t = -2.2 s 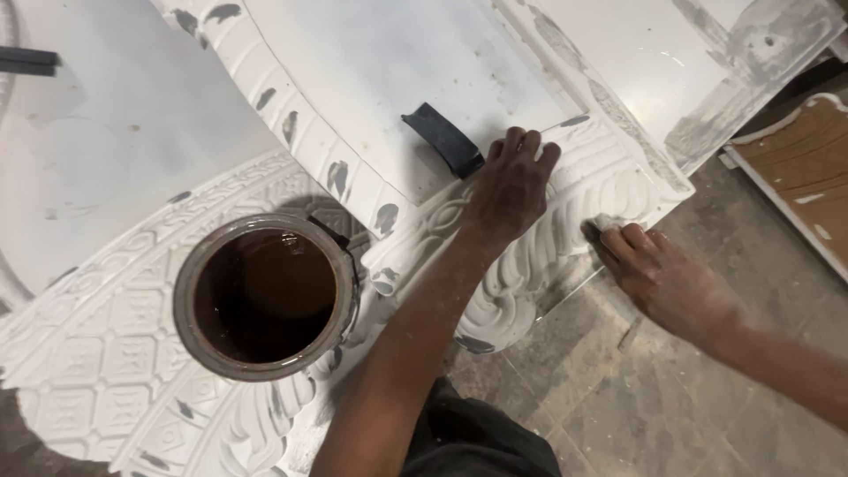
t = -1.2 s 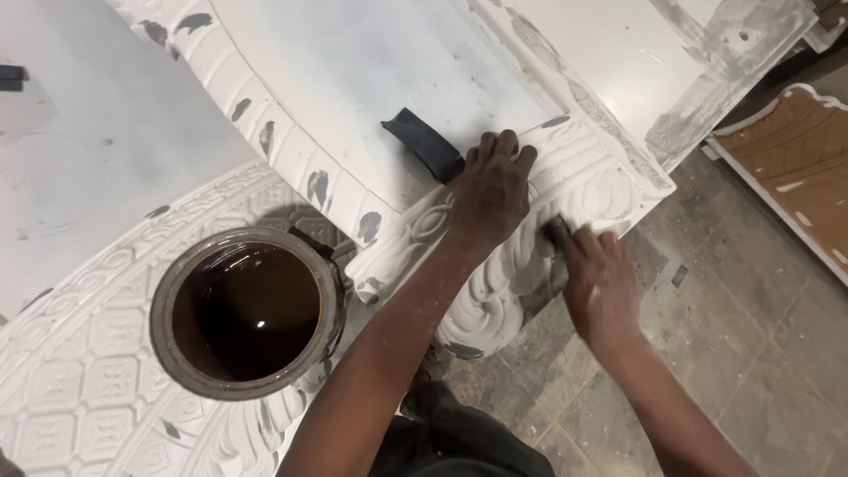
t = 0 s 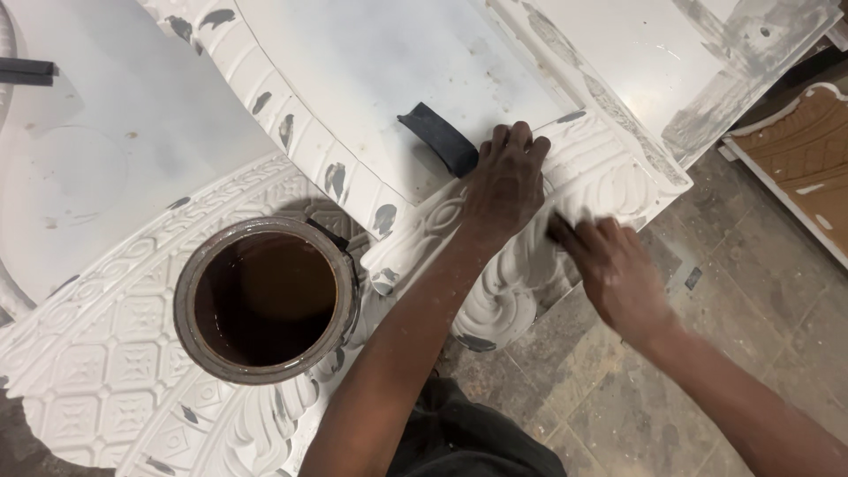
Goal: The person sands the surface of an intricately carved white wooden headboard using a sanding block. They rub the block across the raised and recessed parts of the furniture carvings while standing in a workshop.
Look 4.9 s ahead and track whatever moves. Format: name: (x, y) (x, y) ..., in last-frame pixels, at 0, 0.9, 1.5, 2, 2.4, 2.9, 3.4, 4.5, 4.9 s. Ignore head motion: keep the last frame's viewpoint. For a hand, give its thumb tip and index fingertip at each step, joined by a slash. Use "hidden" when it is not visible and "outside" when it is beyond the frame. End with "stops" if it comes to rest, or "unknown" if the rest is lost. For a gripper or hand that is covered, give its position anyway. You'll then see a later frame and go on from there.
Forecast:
small folded black sandpaper piece: (556, 229) (546, 251) (534, 232) (534, 261) (523, 261) (534, 291) (538, 275) (504, 285) (505, 282)
left hand: (536, 167)/(539, 156) (533, 166)/(539, 153) (533, 170)/(538, 158) (533, 165)/(538, 153) (530, 164)/(539, 150) (527, 165)/(539, 150) (532, 170)/(544, 149) (457, 203)/(473, 188) (459, 203)/(473, 190)
right hand: (592, 252)/(553, 220) (552, 278)/(548, 238) (548, 259)/(532, 229) (556, 297)/(531, 260) (562, 289)/(523, 251) (574, 317)/(525, 282) (580, 280)/(532, 260) (519, 305)/(505, 276) (500, 301)/(502, 284)

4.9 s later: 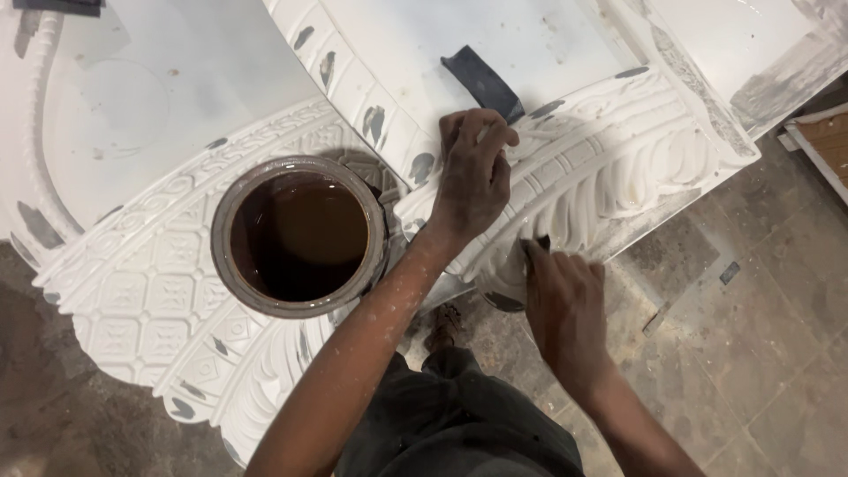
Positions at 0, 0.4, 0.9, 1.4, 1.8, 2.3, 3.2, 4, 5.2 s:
small folded black sandpaper piece: (535, 246) (533, 270) (549, 287) (526, 260) (514, 255) (522, 223) (492, 266) (528, 286) (554, 258)
right hand: (529, 265)/(532, 248) (532, 282)/(529, 262) (551, 301)/(538, 282) (516, 272)/(518, 273) (507, 264)/(508, 248) (519, 247)/(515, 226) (494, 283)/(490, 275) (539, 294)/(529, 278) (580, 308)/(546, 255)

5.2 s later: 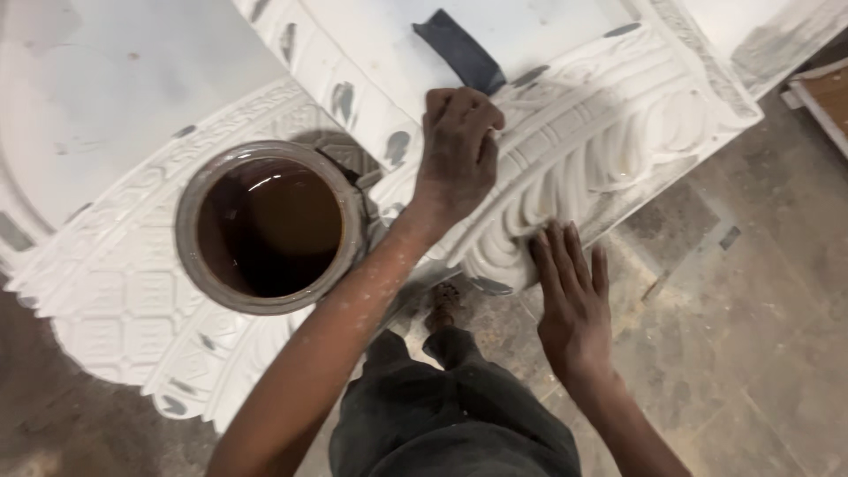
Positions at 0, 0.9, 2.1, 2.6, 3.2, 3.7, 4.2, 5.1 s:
small folded black sandpaper piece: (541, 238) hidden (503, 274) (509, 270) (459, 272) (464, 271) (475, 272) (492, 273)
right hand: (569, 288)/(533, 236) (511, 316)/(468, 273) (524, 321)/(489, 291) (543, 305)/(501, 289) (484, 313)/(453, 302) (492, 322)/(460, 303) (505, 323)/(474, 303) (516, 321)/(474, 304)

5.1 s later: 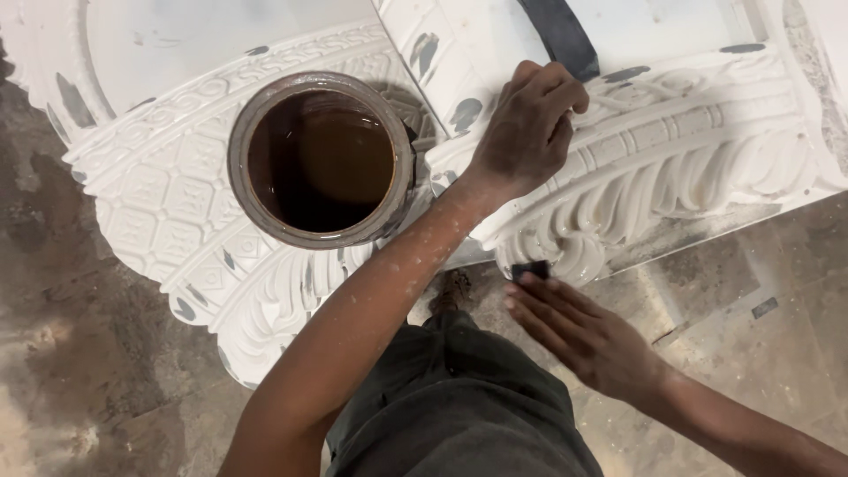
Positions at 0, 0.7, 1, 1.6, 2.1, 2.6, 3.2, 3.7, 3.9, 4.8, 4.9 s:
small folded black sandpaper piece: (530, 270) (556, 281) (547, 283) (524, 266) (506, 258) (605, 261) (598, 243) (549, 239) (586, 275) (681, 211) (647, 230)
right hand: (541, 326)/(503, 296) (589, 318)/(544, 304) (552, 351)/(535, 326) (526, 325)/(514, 301) (510, 321)/(495, 289) (587, 308)/(573, 290) (590, 275)/(580, 244) (537, 294)/(524, 265) (581, 311)/(559, 288) (644, 257)/(647, 227) (619, 264)/(626, 233)

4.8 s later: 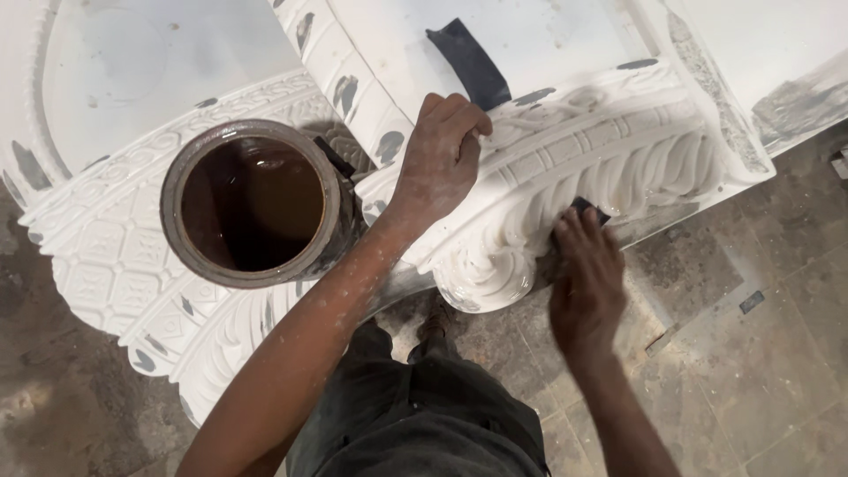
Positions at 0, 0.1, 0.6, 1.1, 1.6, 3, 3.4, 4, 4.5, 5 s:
small folded black sandpaper piece: (587, 212) (559, 233) (545, 194) (550, 165) (568, 208) (611, 148) (593, 158) (670, 130) (653, 129) (663, 152)
right hand: (562, 258)/(558, 229) (540, 267)/(540, 237) (517, 223)/(548, 179) (535, 196)/(572, 146) (560, 222)/(568, 207) (603, 156)/(596, 148) (593, 162)/(593, 154) (667, 127)/(677, 126) (649, 123)/(655, 121) (672, 135)/(676, 138)

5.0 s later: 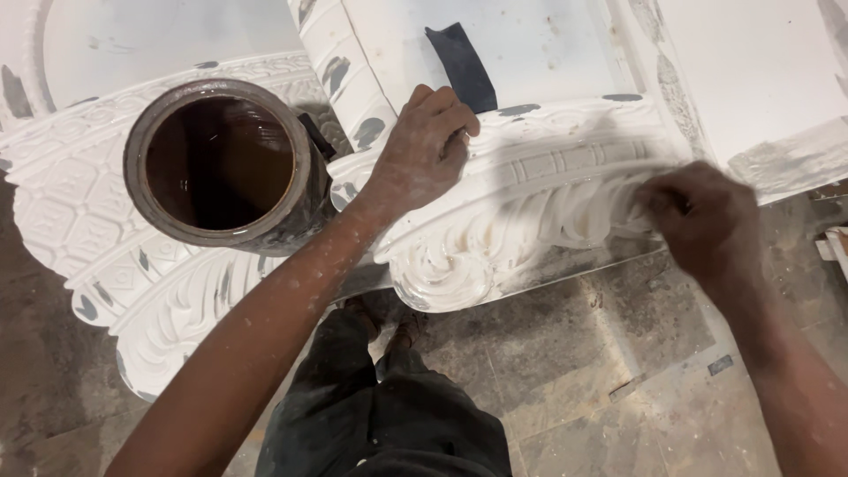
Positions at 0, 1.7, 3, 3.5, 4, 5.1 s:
small folded black sandpaper piece: (645, 197) (439, 230) (567, 177) (647, 157) (558, 194) hidden
left hand: (456, 136)/(469, 136) (449, 144)/(459, 133) (437, 129)/(448, 127) (434, 132)/(446, 124) (434, 123)/(448, 121) (195, 81)/(195, 51)
right hand: (655, 182)/(659, 186) (433, 259)/(416, 254) (574, 195)/(567, 173) (655, 178)/(635, 164) (539, 255)/(540, 196) (258, 128)/(237, 134)

